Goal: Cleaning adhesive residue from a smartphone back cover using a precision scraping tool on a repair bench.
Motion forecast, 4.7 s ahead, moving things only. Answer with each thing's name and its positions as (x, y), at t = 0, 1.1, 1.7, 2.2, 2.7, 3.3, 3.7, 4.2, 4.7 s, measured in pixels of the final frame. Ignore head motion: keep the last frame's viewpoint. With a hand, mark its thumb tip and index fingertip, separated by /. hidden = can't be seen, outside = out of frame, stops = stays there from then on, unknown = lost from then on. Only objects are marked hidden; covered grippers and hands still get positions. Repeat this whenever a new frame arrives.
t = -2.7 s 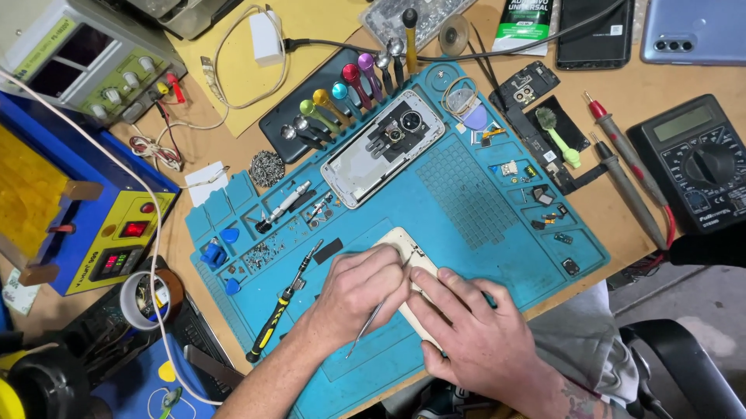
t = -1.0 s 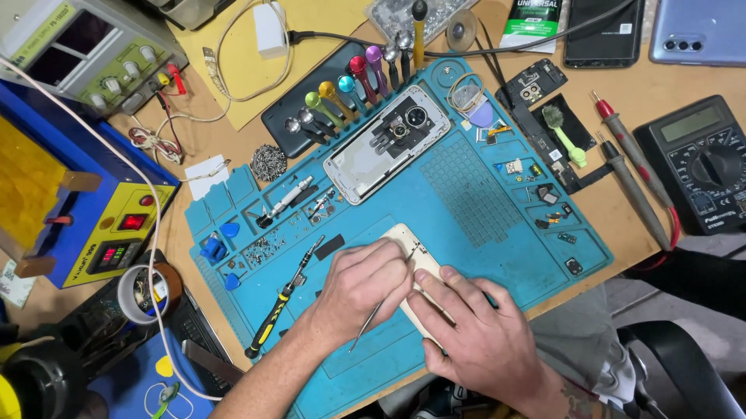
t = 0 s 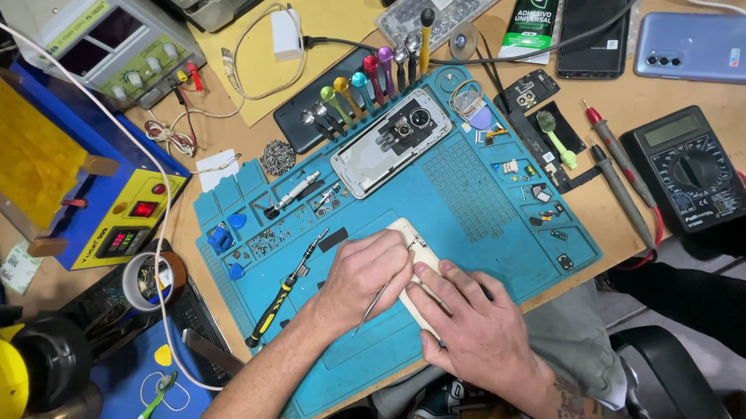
thin metal scraping tool: (380, 292) (366, 289) (410, 338) (417, 358) (413, 357) (327, 394) (390, 371) (407, 359) (377, 266)
left hand: (411, 250)/(389, 276) (414, 282)/(394, 288) (433, 358)/(408, 333) (445, 376)/(430, 352) (443, 371)/(424, 352) (363, 380)/(402, 340) (394, 405)/(396, 343) (431, 357)/(437, 331) (396, 258)/(416, 240)
right hand: (425, 324)/(409, 285) (428, 290)/(434, 256) (415, 260)/(426, 233) (417, 205)/(434, 203) (420, 210)/(429, 210) (463, 265)/(457, 258) (444, 354)/(440, 348) (434, 351)/(457, 354) (430, 332)/(439, 269)

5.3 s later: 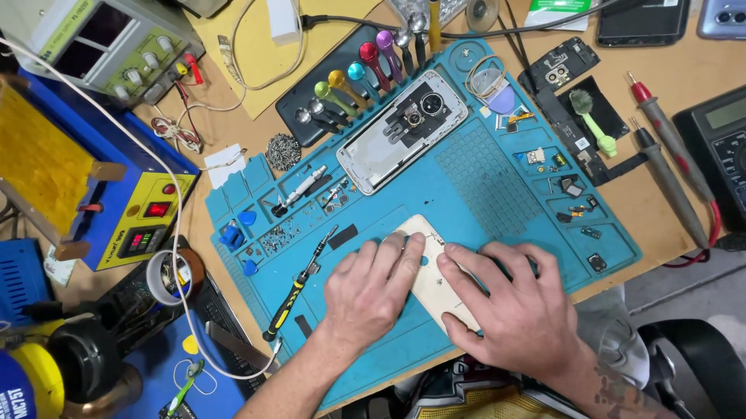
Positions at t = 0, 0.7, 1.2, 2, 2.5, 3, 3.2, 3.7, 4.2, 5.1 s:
thin metal scraping tool: (387, 247) (383, 247) (384, 251) (387, 254) (385, 255) (385, 258) (383, 259) (383, 255) (378, 255) (391, 266)
left hand: (407, 260)/(419, 235) (412, 249)/(417, 236) (410, 248)/(415, 237) (413, 247)/(420, 238) (414, 252)/(421, 240) (415, 254)/(419, 241) (413, 253)/(419, 242) (412, 248)/(418, 239) (412, 241)/(412, 238) (426, 261)/(426, 251)

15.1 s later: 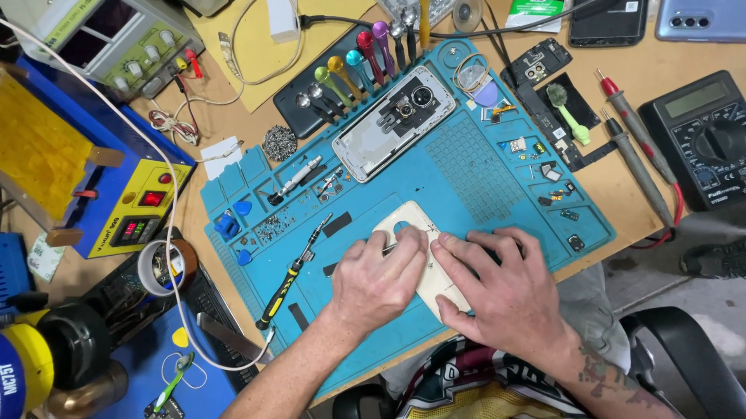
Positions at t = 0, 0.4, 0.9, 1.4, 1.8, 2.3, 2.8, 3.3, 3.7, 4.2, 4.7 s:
cream phone back cover: (431, 264) (431, 266) (431, 266) (431, 266) (431, 265) (432, 264) (427, 266) (426, 268) (421, 273) (432, 264) (423, 301)
thin metal scraping tool: (388, 248) (391, 251) (393, 257) (391, 254) (391, 252) (391, 255) (375, 248) (374, 254) (350, 293) (339, 323) (338, 330)
left hand: (419, 237)/(415, 239) (411, 244)/(412, 242) (411, 251)/(409, 256) (408, 244)/(408, 256) (406, 241)/(408, 255) (410, 238)/(408, 254) (410, 229)/(406, 240) (405, 240)/(404, 245) (349, 296)/(354, 288) (258, 357)/(257, 358) (338, 346)/(337, 341)
right hand: (436, 291)/(437, 247) (437, 292)/(437, 247) (436, 293)/(437, 248) (436, 294)/(437, 247) (435, 294)/(437, 247) (434, 294)/(436, 248) (433, 291)/(437, 251) (432, 284)/(436, 252) (407, 295)/(418, 226) (458, 297)/(438, 239) (456, 321)/(427, 283)

